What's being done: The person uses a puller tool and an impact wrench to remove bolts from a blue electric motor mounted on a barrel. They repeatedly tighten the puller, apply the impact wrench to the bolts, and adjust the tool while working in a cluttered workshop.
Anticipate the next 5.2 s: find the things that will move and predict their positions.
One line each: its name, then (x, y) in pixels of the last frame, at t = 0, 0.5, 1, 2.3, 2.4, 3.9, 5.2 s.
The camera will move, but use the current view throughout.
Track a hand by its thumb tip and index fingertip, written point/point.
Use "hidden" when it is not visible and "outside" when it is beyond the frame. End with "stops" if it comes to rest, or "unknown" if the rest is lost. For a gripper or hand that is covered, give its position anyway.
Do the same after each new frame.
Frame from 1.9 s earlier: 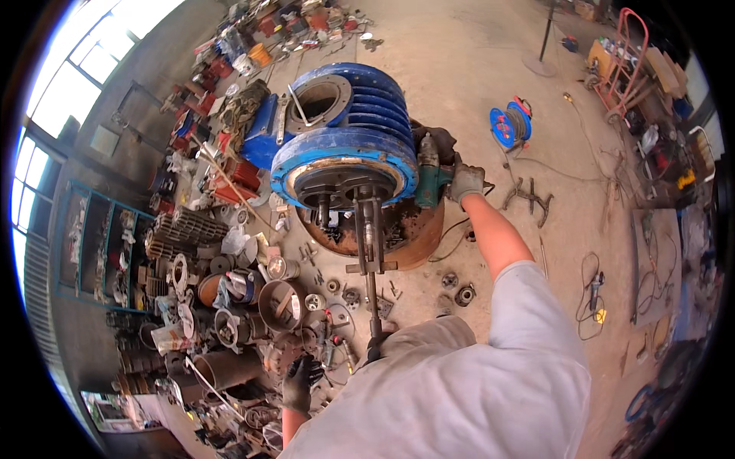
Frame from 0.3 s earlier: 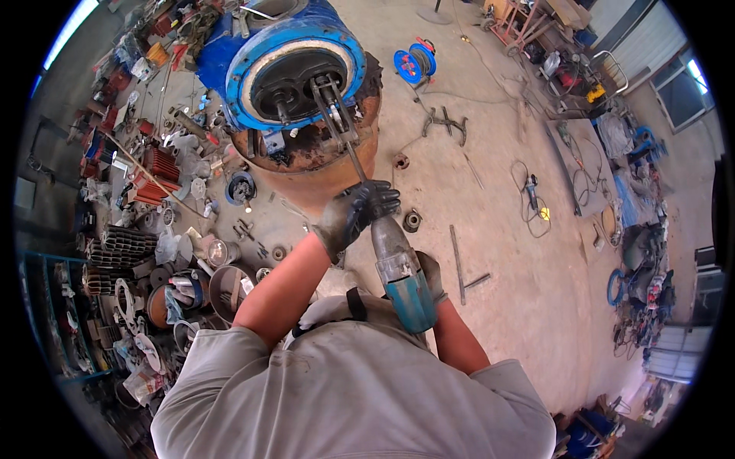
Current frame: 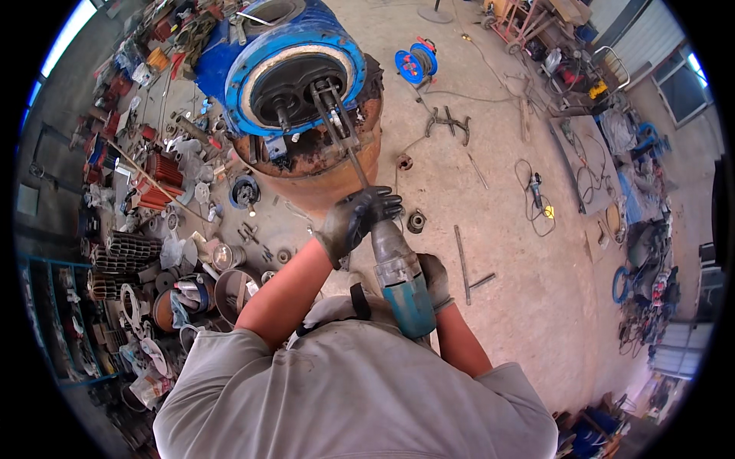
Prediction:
teal and grey impact wrench: (401, 279) (399, 276) (401, 272) (404, 268) (404, 269) (403, 265) (418, 266)
steel jaw puller with long screw: (341, 130) (339, 129) (339, 131) (339, 131) (338, 132) (337, 133) (344, 146)
left hand: (369, 191)/(388, 190) (364, 190)/(390, 193) (311, 100)/(348, 103) (314, 96)/(346, 97) (314, 96)/(344, 97) (315, 96)/(348, 100) (321, 115)/(346, 116)
right hand: (406, 275)/(408, 259) (399, 282)/(410, 252) (406, 274)/(403, 260) (413, 265)/(414, 250) (413, 265)/(413, 250) (414, 263)/(417, 245) (416, 264)/(412, 255)

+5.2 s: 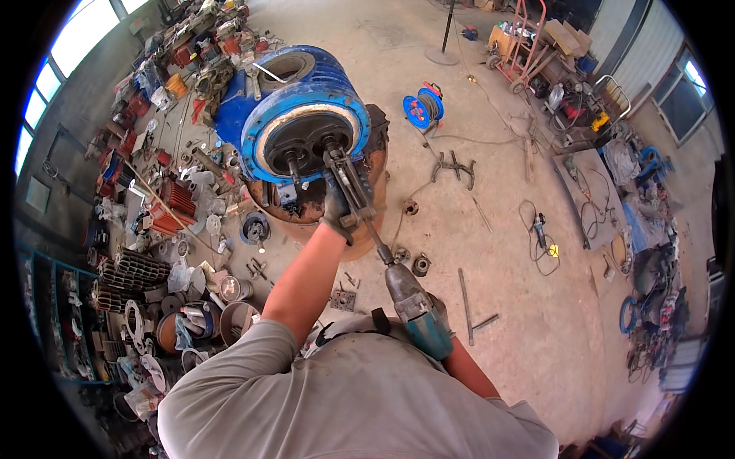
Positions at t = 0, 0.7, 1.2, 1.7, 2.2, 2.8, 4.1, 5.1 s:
teal and grey impact wrench: (416, 310) (447, 334) (434, 323) (428, 327) (459, 314) (547, 169) (509, 266) (490, 241)
steel jaw puller with long screw: (351, 195) (348, 230) (295, 267) (279, 288) (243, 326) (257, 360) (279, 336) hidden
left hand: (330, 167)/(353, 170) (313, 207)/(352, 213) (258, 252)/(287, 249) (249, 281)/(266, 274) (220, 321)/(227, 306) (263, 339)/(246, 338) (246, 325)/(259, 315) (333, 376)/(336, 379)
right hand: (414, 308)/(411, 299) (455, 324)/(451, 310) (437, 313)/(424, 304) (425, 325)/(413, 312) (453, 308)/(445, 300) (563, 167)/(560, 161) (551, 271)/(551, 269) (401, 112)/(398, 98)

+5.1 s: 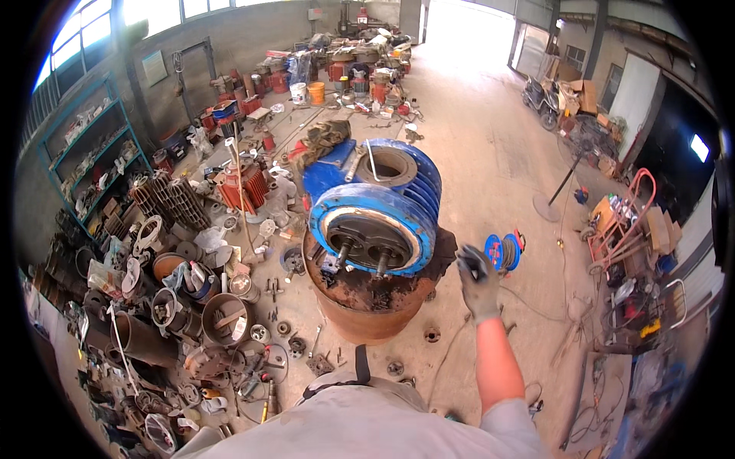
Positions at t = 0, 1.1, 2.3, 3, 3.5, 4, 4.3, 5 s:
steel jaw puller with long screw: hidden hidden (136, 356) (161, 357) (190, 376) (218, 408) stops
silver L-shaped hex key: (372, 161) hidden (244, 332) (144, 339) (178, 418) outside hidden hidden
left hand: (257, 410)/(257, 414) (251, 410)/(253, 412) (137, 360)/(136, 340) (167, 367)/(166, 344) (200, 394)/(198, 369) (226, 425)/(233, 408) (221, 422)/(232, 410) (214, 427)/(223, 418)
right hand: (462, 264)/(467, 250) (416, 191)/(442, 176) (258, 327)/(260, 320) (161, 333)/(168, 335) (183, 375)/(184, 385) (226, 430)/(235, 416) (244, 441)/(253, 428) (259, 418)/(244, 418)

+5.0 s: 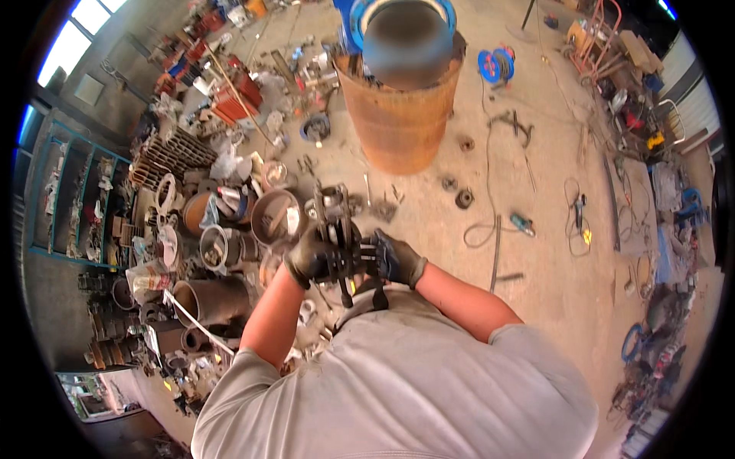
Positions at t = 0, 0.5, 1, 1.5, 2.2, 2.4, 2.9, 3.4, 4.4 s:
steel jaw puller with long screw: (338, 239) (297, 251) (329, 250) (346, 233) (365, 188) (363, 160) (358, 119) (363, 101) (379, 103)
left hand: (345, 249)/(350, 229) (307, 251)/(312, 240) (340, 258)/(345, 238) (350, 251)/(357, 231) (368, 210)/(372, 195) (365, 189)/(377, 168) (360, 138)/(371, 128) (367, 121)/(376, 109) (385, 118)/(391, 110)
right hand: (378, 226)/(362, 239) (437, 205)/(426, 209) (341, 212)/(351, 218) (363, 205)/(356, 207) (389, 164)/(380, 182) (389, 134)/(384, 148) (380, 103)/(381, 116) (383, 86)/(385, 89) (404, 79)/(399, 89)

